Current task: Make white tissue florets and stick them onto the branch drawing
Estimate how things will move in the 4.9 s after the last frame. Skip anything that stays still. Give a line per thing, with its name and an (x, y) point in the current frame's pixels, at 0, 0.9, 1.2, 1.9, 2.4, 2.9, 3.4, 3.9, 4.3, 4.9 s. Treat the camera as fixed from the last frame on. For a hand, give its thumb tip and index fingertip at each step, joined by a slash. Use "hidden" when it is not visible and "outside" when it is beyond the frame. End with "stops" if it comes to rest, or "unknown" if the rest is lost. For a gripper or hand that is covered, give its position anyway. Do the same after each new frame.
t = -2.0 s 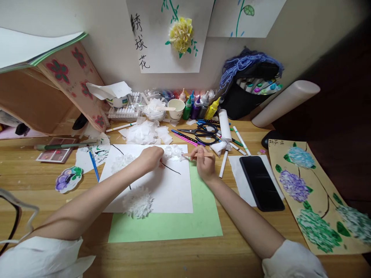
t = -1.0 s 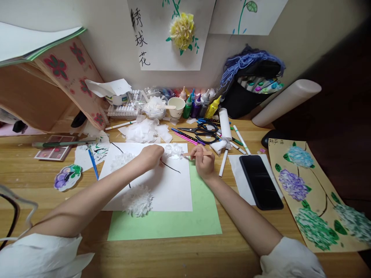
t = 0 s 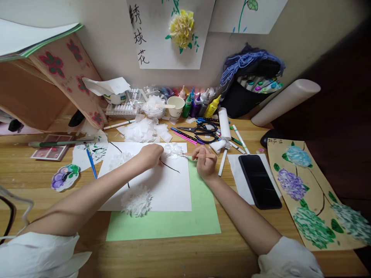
wooden stick: (200, 157) (199, 156) (198, 152) (206, 149) (206, 150) (206, 155) (192, 160) (190, 157) (189, 150) (188, 155)
left hand: (161, 165)/(158, 163) (161, 165)/(159, 162) (161, 165)/(159, 162) (162, 135)/(157, 136) (160, 131)/(159, 132) (173, 155)/(170, 158) (168, 154)/(168, 157) (152, 158)/(151, 156) (150, 163)/(152, 162) (151, 164)/(153, 162)
right hand: (201, 149)/(193, 159) (199, 147)/(192, 155) (196, 144)/(191, 153) (214, 141)/(202, 150) (214, 142)/(202, 151) (214, 148)/(201, 157) (192, 155)/(186, 162) (187, 152)/(184, 160) (189, 140)/(183, 150) (187, 149)/(182, 159)

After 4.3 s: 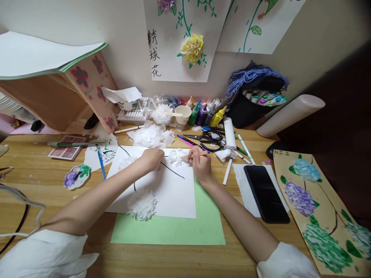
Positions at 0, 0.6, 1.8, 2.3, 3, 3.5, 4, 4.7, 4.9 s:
wooden stick: (195, 157) (194, 162) (199, 160) (196, 157) (204, 149) (194, 160) (192, 152) (211, 161) (212, 162)
left hand: (157, 167)/(158, 166) (158, 168)/(159, 166) (157, 169)/(158, 165) (158, 169)/(158, 165) (157, 169)/(158, 166) (157, 168)/(159, 165) (158, 169)/(159, 166) (169, 138)/(169, 138) (168, 137)/(168, 139)
right hand: (195, 147)/(190, 157) (193, 155)/(188, 165) (198, 152)/(192, 161) (194, 150)/(189, 158) (208, 138)/(198, 150) (193, 155)/(188, 162) (186, 145)/(184, 154) (218, 153)/(207, 161) (218, 153)/(207, 161)

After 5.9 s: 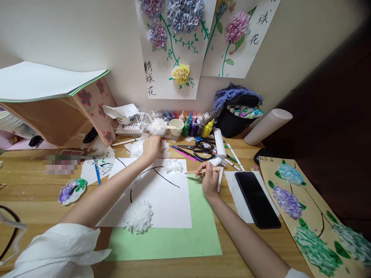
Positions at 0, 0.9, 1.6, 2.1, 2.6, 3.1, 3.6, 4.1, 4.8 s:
wooden stick: (203, 171) (201, 170) (195, 171) (200, 162) (190, 172) (190, 161) (191, 157) (203, 167) (202, 167)
white tissue piece: (164, 144) (181, 169) (183, 171) (181, 168) (180, 171) (180, 169) (179, 168) hidden hidden
left hand: (163, 141)/(160, 143) (177, 170)/(176, 171) (166, 183)/(162, 181) (166, 184)/(162, 181) (167, 184)/(163, 181) (166, 185)/(163, 181) (166, 185)/(163, 182) (162, 148)/(159, 150) (172, 159)/(166, 162)
right hand: (209, 162)/(200, 170) (205, 163)/(197, 171) (191, 165)/(187, 171) (203, 154)/(195, 163) (188, 170)/(185, 176) (184, 156)/(183, 165) (191, 145)/(188, 157) (207, 158)/(201, 166) (207, 159)/(200, 167)

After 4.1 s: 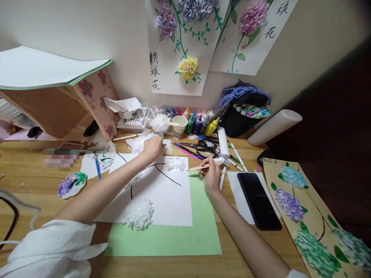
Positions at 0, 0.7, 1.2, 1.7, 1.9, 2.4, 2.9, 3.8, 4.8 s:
wooden stick: (206, 166) (205, 166) (193, 174) (197, 172) (197, 171) (199, 172) (194, 178) (187, 171) (184, 174)
white tissue piece: hidden (174, 159) (176, 171) (159, 149) (162, 158) (173, 168) (175, 171) (176, 168) (173, 170)
left hand: (164, 145)/(160, 146) (175, 157)/(169, 159) (172, 169)/(171, 171) (161, 152)/(158, 155) (161, 155)/(158, 157) (167, 168)/(164, 170) (172, 170)/(170, 173) (159, 172)/(158, 167) (159, 173)/(159, 167)
right hand: (211, 157)/(204, 165) (210, 158)/(202, 166) (193, 170)/(187, 176) (200, 167)/(192, 171) (201, 167)/(193, 171) (201, 167)/(193, 171) (194, 174)/(187, 178) (184, 168)/(180, 172) (183, 173)/(181, 177)

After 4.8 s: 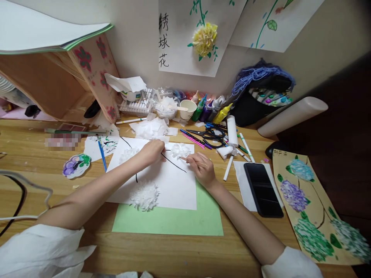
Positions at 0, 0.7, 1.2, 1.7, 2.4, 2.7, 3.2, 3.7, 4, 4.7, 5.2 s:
wooden stick: (191, 161) (189, 150) (184, 143) (188, 145) (189, 145) (190, 147) (181, 141) (199, 151) (207, 156) (208, 157) (211, 157)
white tissue piece: hidden hidden hidden hidden hidden hidden hidden hidden hidden (157, 137) (182, 153)
left hand: (163, 159)/(163, 153) (164, 160)/(163, 154) (164, 160)/(163, 154) (163, 160)/(163, 155) (164, 160)/(163, 155) (164, 160)/(163, 155) (164, 160)/(163, 154) (163, 160)/(163, 155) (159, 138)/(159, 135) (157, 143)/(157, 143) (176, 157)/(174, 157)
right hand: (190, 159)/(187, 164) (183, 146)/(182, 153) (179, 136)/(182, 148) (182, 142)/(183, 153) (185, 137)/(185, 151) (186, 142)/(184, 155) (176, 137)/(179, 147) (200, 145)/(194, 155) (210, 151)/(201, 156) (210, 150)/(201, 156) (216, 150)/(206, 156)

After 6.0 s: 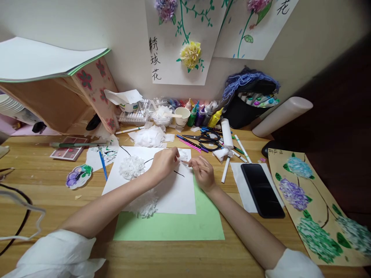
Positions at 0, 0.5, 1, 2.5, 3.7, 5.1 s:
wooden stick: (193, 164) (192, 160) (198, 155) (196, 158) (192, 155) (206, 156)
left hand: (175, 161)/(177, 157) (173, 170)/(171, 169) (171, 168)/(171, 170) (171, 168)/(171, 170) (171, 168)/(172, 170) (164, 149)/(163, 149)
right hand: (193, 162)/(188, 166) (190, 156)/(187, 163) (197, 148)/(191, 156) (195, 152)/(190, 161) (189, 149)/(187, 158) (210, 148)/(203, 155)

